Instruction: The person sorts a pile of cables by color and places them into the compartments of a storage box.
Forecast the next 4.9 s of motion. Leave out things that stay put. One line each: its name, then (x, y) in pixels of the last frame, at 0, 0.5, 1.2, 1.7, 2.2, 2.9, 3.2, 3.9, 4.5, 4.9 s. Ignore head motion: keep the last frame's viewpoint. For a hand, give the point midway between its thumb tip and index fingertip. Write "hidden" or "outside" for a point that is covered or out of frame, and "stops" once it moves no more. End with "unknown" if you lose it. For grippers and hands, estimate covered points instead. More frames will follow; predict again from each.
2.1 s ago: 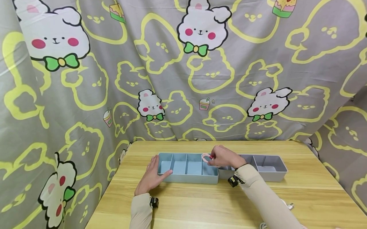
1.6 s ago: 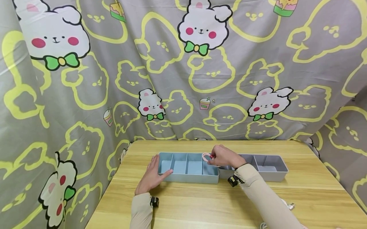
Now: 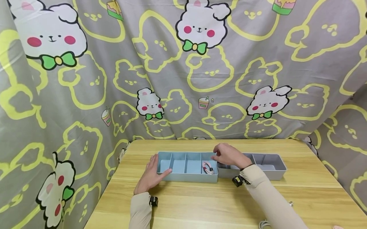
right hand: (212, 157) (216, 156) (223, 154) (234, 154) (244, 159) (257, 167) (262, 172) (268, 184) (272, 195) (272, 200)

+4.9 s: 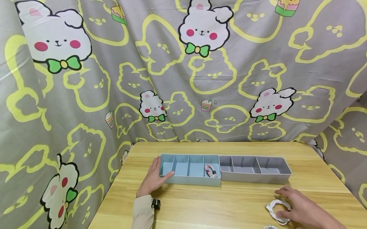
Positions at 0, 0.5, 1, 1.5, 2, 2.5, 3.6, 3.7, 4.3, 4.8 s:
coiled white cable: (279, 211) (279, 210) (278, 210) (278, 210) (277, 210) (277, 209) (278, 204) (279, 204) (279, 201) (280, 198)
right hand: (276, 205) (275, 210) (275, 213) (276, 215) (277, 217) (277, 215) (278, 209) (278, 208) (280, 205) (280, 202)

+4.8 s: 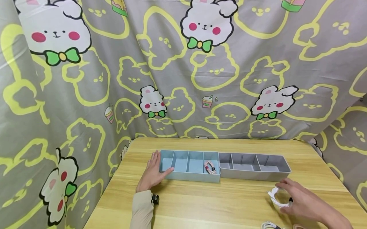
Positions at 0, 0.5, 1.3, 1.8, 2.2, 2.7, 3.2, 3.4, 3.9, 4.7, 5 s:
coiled white cable: (279, 197) (280, 193) (279, 188) (277, 183) (275, 178) (273, 173) (269, 167) (269, 166) (266, 162) (263, 158) (261, 157)
right hand: (279, 200) (280, 197) (277, 191) (276, 187) (274, 182) (271, 177) (268, 170) (267, 168) (265, 165) (261, 160) (259, 159)

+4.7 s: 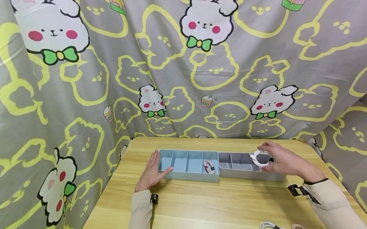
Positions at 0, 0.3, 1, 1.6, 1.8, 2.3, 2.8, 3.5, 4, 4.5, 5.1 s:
coiled white cable: (262, 158) (261, 157) (255, 154) (248, 154) (247, 154) (243, 154) (240, 154) (237, 153) (234, 153) (233, 154) (230, 156)
right hand: (260, 160) (258, 159) (253, 157) (247, 156) (245, 155) (241, 156) (239, 156) (236, 155) (234, 155) (233, 156) (230, 157)

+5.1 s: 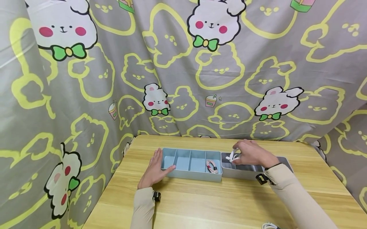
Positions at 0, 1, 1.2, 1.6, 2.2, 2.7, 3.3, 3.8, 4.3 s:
coiled white cable: (234, 156) (230, 158) (228, 160) (226, 162) stops
right hand: (233, 157) (228, 158) (227, 157) (228, 154) (233, 153) (242, 155) (258, 162) (273, 167) (286, 175)

